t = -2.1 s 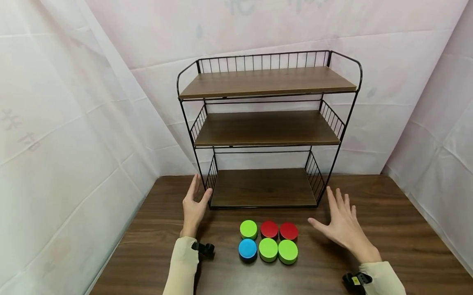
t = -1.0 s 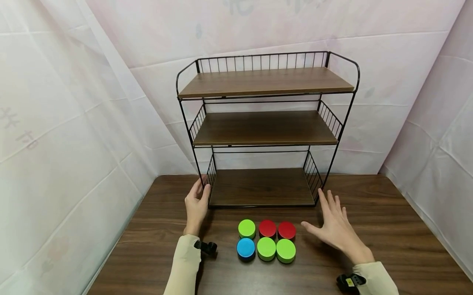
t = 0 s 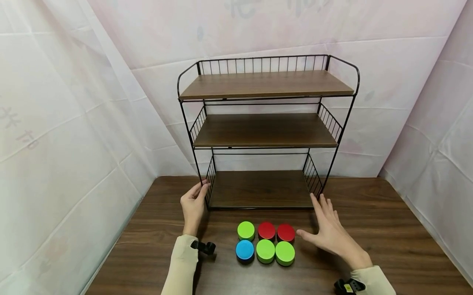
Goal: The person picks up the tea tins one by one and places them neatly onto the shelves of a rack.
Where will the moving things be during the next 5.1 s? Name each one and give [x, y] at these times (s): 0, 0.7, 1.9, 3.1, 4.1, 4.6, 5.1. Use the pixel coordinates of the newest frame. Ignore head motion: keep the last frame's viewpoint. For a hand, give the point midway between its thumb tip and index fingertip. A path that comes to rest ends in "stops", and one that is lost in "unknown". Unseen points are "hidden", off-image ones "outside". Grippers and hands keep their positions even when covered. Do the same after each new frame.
red tea tin: [286, 234] [286, 234] [286, 234] [286, 234] [286, 232] [287, 225] [290, 213]
right hand: [299, 212] [286, 225] [282, 233] [282, 234] [281, 233] [284, 225] [287, 214]

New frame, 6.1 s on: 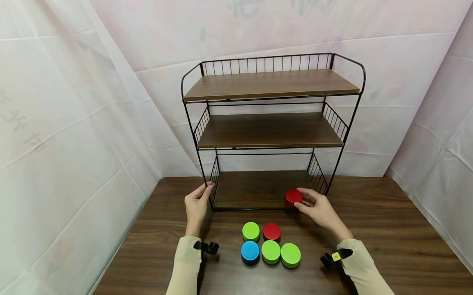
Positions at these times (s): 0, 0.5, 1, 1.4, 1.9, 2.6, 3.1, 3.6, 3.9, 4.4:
right hand: [291, 197] [292, 192] [292, 190] [292, 192] [293, 193] [294, 192] [295, 194] [295, 200] [293, 205] [291, 221]

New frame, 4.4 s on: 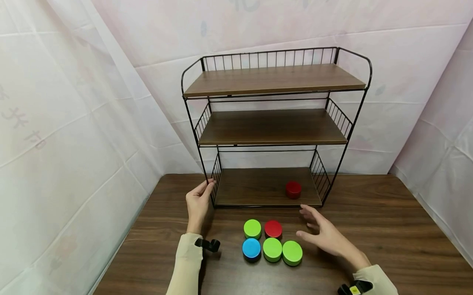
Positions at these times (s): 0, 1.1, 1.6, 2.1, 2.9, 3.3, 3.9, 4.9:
green tea tin: [292, 253] [292, 253] [292, 253] [292, 253] [294, 247] [296, 237] [290, 222] [275, 206]
right hand: [293, 219] [289, 244] [285, 250] [285, 252] [287, 246] [288, 236] [283, 220] [268, 205]

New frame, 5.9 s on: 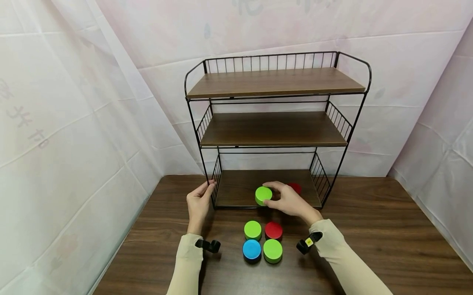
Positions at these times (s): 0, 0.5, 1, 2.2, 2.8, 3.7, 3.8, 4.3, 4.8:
green tea tin: [264, 196] [257, 193] [255, 191] [247, 191] stops
right hand: [257, 194] [251, 191] [249, 189] [240, 190] [241, 190] [241, 191] [241, 191] [244, 189] [249, 190]

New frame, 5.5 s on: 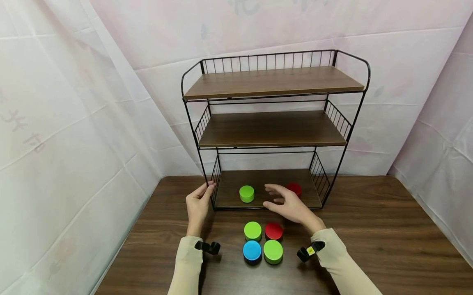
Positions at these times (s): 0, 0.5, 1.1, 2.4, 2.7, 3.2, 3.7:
right hand: [258, 196] [266, 206] [271, 215] [283, 235] [282, 241] [279, 247] [272, 248]

